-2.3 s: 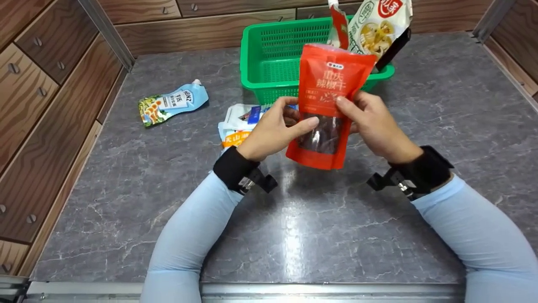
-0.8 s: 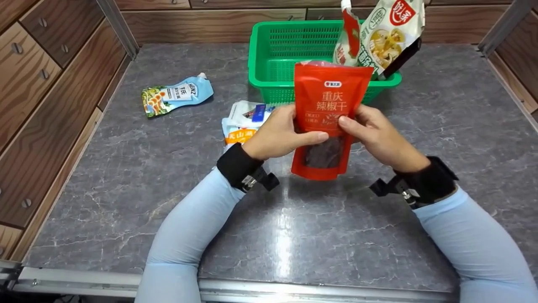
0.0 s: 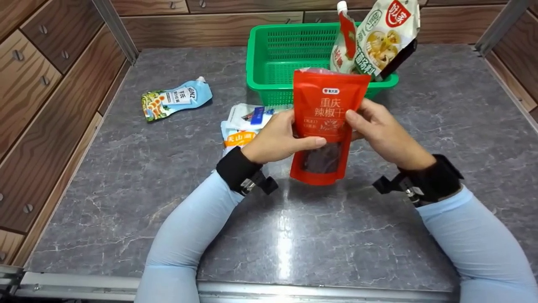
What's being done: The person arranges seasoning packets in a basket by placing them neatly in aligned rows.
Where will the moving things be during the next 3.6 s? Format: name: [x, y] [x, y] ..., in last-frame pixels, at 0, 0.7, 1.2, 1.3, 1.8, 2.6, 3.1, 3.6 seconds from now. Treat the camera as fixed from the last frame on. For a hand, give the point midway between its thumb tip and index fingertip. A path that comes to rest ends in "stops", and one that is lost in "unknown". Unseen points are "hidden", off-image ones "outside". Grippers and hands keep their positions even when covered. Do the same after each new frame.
red dried chili pouch: [325, 126] [334, 139] [335, 141] [334, 140] [336, 139] [334, 132] [334, 129] [334, 124]
left hand: [331, 134] [338, 146] [338, 148] [338, 148] [333, 139] [264, 76] [257, 84] [261, 85]
right hand: [345, 114] [362, 104] [356, 109] [356, 109] [358, 108] [356, 102] [356, 99] [358, 95]

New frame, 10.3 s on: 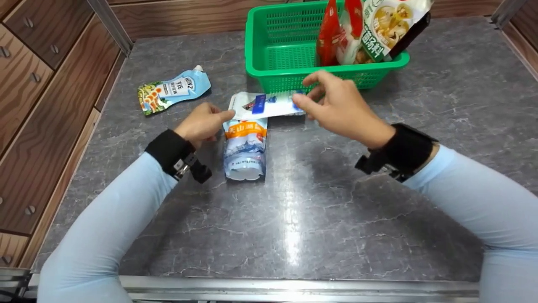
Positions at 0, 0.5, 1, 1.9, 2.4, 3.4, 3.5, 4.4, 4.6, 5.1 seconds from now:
light blue salt pouch with orange band: [245, 146] [245, 145] [245, 146] [249, 159] [253, 161] [268, 144] [271, 139] [306, 94] [305, 95] [302, 100]
left hand: [238, 119] [243, 139] [246, 143] [250, 158] [254, 159] [263, 142] [267, 135] [297, 90] [295, 86] [300, 85]
right hand: [304, 99] [278, 138] [266, 150] [270, 165] [274, 167] [291, 148] [294, 143] [331, 102] [329, 103] [327, 110]

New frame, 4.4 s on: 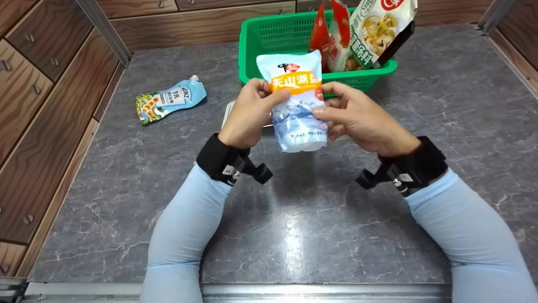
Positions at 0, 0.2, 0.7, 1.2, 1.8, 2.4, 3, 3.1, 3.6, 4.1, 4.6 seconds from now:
light blue salt pouch with orange band: [296, 101] [295, 102] [292, 107] [294, 105] [308, 119] [308, 127] [312, 132] [312, 132] [314, 133] [314, 132] [321, 124]
left hand: [287, 97] [286, 94] [290, 92] [292, 91] [313, 106] [319, 113] [322, 118] [323, 119] [325, 120] [325, 122] [304, 121]
right hand: [320, 108] [319, 110] [317, 115] [320, 111] [323, 110] [324, 120] [345, 103] [343, 105] [341, 107] [339, 105] [348, 99]

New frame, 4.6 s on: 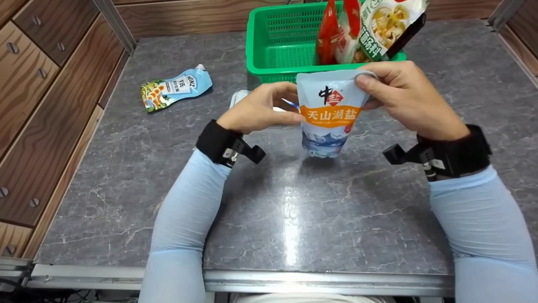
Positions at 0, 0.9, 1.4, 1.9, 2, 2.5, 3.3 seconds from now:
light blue salt pouch with orange band: [330, 114] [333, 112] [331, 113] [331, 107] [330, 106] [316, 70] hidden
left hand: [312, 111] [257, 75] [261, 73] stops
right hand: [357, 89] [360, 87] [358, 88] [358, 81] [357, 80] [342, 43] unknown

